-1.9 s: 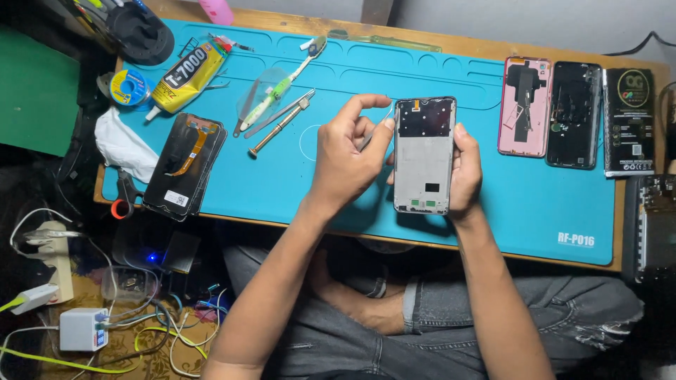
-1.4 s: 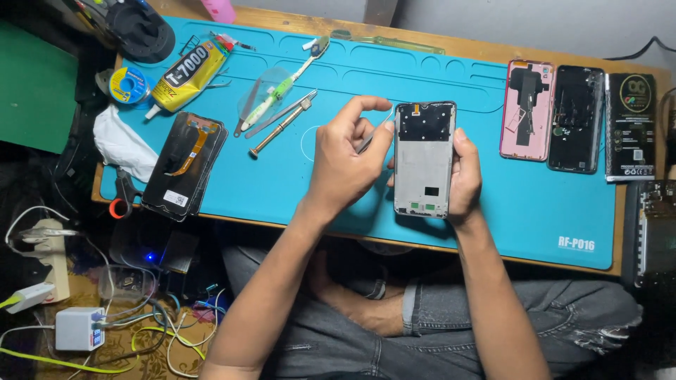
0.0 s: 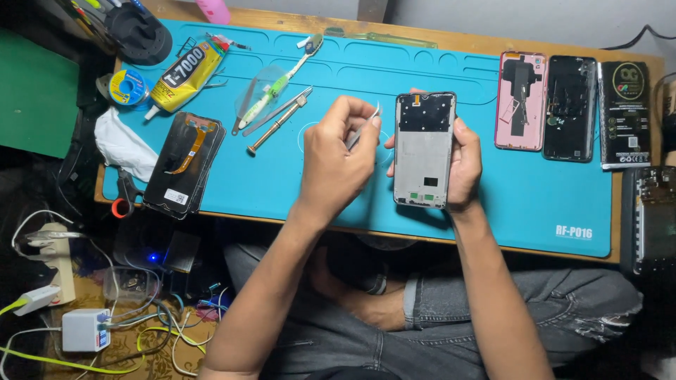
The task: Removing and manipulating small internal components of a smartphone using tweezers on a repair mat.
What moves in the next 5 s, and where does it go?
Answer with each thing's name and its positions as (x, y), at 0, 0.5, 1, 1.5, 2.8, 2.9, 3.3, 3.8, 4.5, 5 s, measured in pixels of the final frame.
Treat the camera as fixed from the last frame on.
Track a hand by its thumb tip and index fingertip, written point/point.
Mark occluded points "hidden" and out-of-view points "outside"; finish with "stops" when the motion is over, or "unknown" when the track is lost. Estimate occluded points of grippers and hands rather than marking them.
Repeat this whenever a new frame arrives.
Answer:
curved metal tweezers: (362, 128) (385, 120) (384, 120) (374, 120) (370, 123) (371, 120) (377, 120) (377, 120) (369, 126) (369, 121)
left hand: (373, 122)/(377, 115) (395, 112)/(395, 100) (397, 111)/(397, 102) (386, 115)/(400, 97) (385, 120)/(392, 98) (387, 119)/(395, 97) (389, 116)/(391, 103) (390, 115)/(391, 105) (387, 123)/(391, 98) (391, 111)/(397, 97)
right hand: (464, 122)/(419, 92) (460, 128)/(430, 108) (456, 131)/(426, 111) (462, 121)/(413, 94) (455, 121)/(410, 91) (460, 118)/(412, 91) (449, 126)/(413, 98) (448, 126)/(414, 94) (454, 120)/(409, 90) (456, 119)/(418, 89)

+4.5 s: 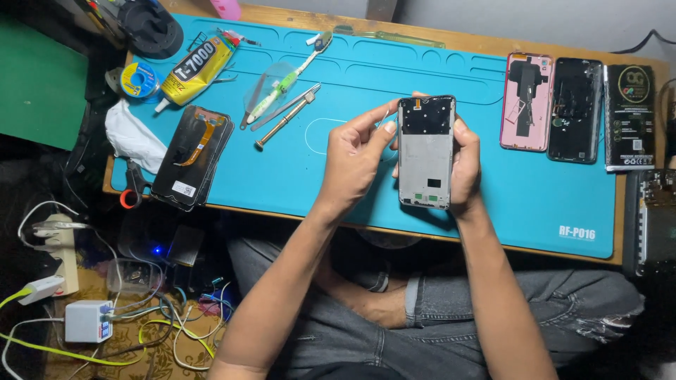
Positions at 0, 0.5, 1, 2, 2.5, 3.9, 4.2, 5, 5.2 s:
curved metal tweezers: (375, 127) (376, 122) (374, 113) (381, 106) (380, 104) (378, 105) (383, 105) (382, 117) (378, 116)
left hand: (393, 124)/(398, 100) (397, 113)/(404, 99) (403, 116)/(397, 105) (387, 109)/(399, 117) (383, 112)/(397, 112) (390, 110)/(396, 108) (391, 108)/(394, 113) (387, 118)/(387, 123) (388, 116)/(385, 129)
right hand: (460, 122)/(415, 92) (462, 122)/(425, 91) (461, 125)/(412, 101) (459, 126)/(409, 102) (454, 129)/(408, 102) (455, 127)/(411, 103) (448, 131)/(408, 98) (454, 122)/(411, 112) (452, 122)/(412, 103)

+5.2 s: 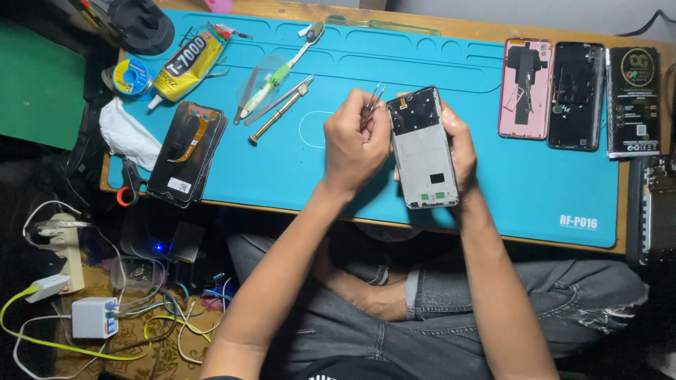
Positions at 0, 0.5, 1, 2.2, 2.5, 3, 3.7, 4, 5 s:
grey and black smartphone mid-frame: (423, 148) (418, 147) (415, 149) (433, 140) (447, 136) (429, 142) (426, 142) (426, 141) (432, 147)
curved metal tweezers: (371, 107) (375, 108) (377, 112) (365, 111) (349, 114) (361, 114) (376, 140) (372, 135) (378, 156)
left hand: (380, 106)/(378, 120) (377, 108)/(380, 117) (377, 110)/(380, 118) (371, 105)/(376, 120) (362, 108)/(362, 128) (379, 106)/(368, 135) (391, 131)/(390, 132) (387, 128)/(387, 113) (388, 151)/(401, 139)
right hand: (447, 111)/(406, 93) (442, 114)/(403, 89) (438, 114)/(402, 88) (469, 105)/(435, 76) (484, 110)/(455, 71) (460, 117)/(433, 79) (458, 116)/(427, 81) (455, 115)/(426, 77) (472, 120)/(442, 85)

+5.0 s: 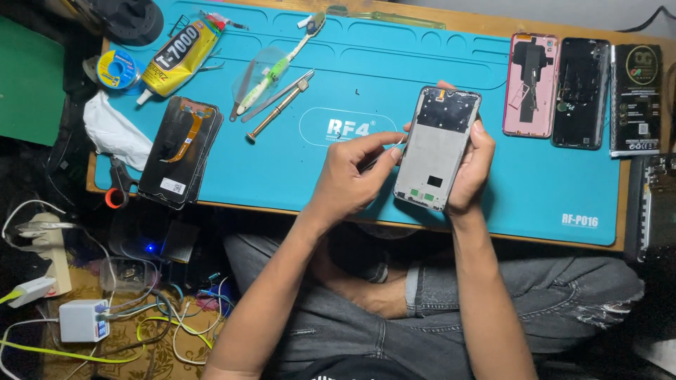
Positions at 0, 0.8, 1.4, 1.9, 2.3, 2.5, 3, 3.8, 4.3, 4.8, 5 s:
grey and black smartphone mid-frame: (436, 148) (435, 149) (423, 154) (425, 152) (426, 150) (427, 151) (427, 149) (426, 150) (422, 155) (420, 156) (432, 152)
curved metal tweezers: (380, 158) (382, 151) (374, 130) (373, 138) (374, 141) (373, 141) (375, 140) (373, 141) (373, 132) (370, 131) (363, 133)
left hand: (391, 153)/(405, 140) (395, 146)/(408, 143) (386, 125)/(393, 117) (388, 133)/(397, 114) (390, 135)/(400, 117) (390, 135)/(400, 117) (391, 135)/(402, 117) (389, 134)/(400, 120) (388, 126)/(397, 129) (382, 122)/(392, 123) (381, 124)/(394, 118)
right hand: (481, 120)/(448, 81) (477, 121)/(443, 82) (459, 126)/(419, 91) (461, 122)/(424, 88) (464, 120)/(428, 85) (465, 121)/(429, 86) (466, 121)/(430, 85) (461, 124)/(429, 86) (456, 126)/(416, 92) (455, 126)/(411, 95) (475, 123)/(432, 86)

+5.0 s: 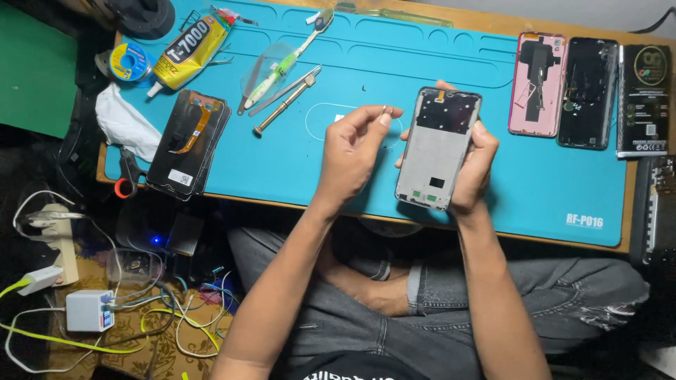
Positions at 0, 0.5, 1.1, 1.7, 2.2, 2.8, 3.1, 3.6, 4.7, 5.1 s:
grey and black smartphone mid-frame: (438, 148) (433, 155) (434, 159) (427, 157) (420, 153) (421, 154) (421, 154) (420, 161) (434, 161) (437, 156)
curved metal tweezers: (369, 128) (372, 126) (366, 127) (370, 129) (371, 127) (374, 124) (372, 124) (366, 118) (364, 122) (375, 141)
left hand: (387, 119)/(400, 113) (395, 125)/(400, 110) (390, 123)/(395, 111) (402, 127)/(398, 114) (396, 125)/(397, 116) (393, 119)/(398, 114) (395, 121)/(399, 114) (390, 120)/(393, 121) (395, 126)/(395, 124) (388, 127)/(391, 120)
right hand: (482, 120)/(439, 81) (473, 123)/(426, 90) (471, 125)/(421, 98) (461, 132)/(424, 98) (449, 128)/(412, 93) (455, 129)/(418, 97) (458, 126)/(419, 93) (454, 129)/(406, 96) (470, 124)/(418, 100) (481, 128)/(422, 98)

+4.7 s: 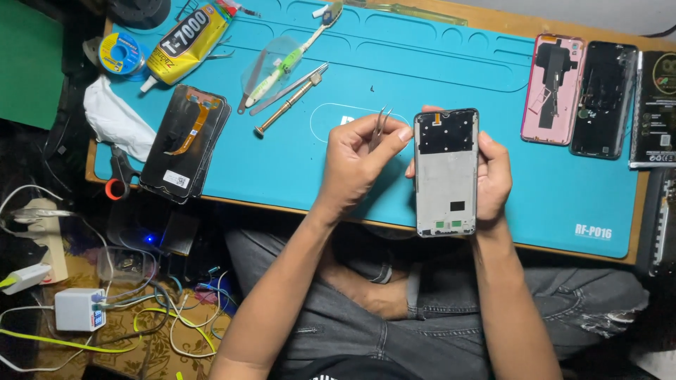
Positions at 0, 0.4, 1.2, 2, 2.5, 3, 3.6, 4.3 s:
grey and black smartphone mid-frame: (446, 172) (449, 167) (445, 164) (433, 155) (466, 114) (461, 115) (459, 111) (423, 115)
curved metal tweezers: (377, 130) (389, 150) (397, 128) (353, 113) (372, 137) (362, 135) (360, 132) (333, 119)
left hand: (410, 136)/(410, 133) (403, 137)/(407, 130) (416, 122)/(428, 114) (379, 121)/(385, 104) (398, 135)/(404, 127) (391, 135)/(398, 127) (386, 133)/(393, 126) (362, 113)/(362, 96)
right hand: (487, 137)/(432, 107) (497, 141)/(435, 105) (481, 136)/(441, 120) (549, 139)/(461, 108) (478, 129)/(492, 93) (474, 104)/(472, 104) (465, 97)/(474, 104) (438, 139)/(461, 102)

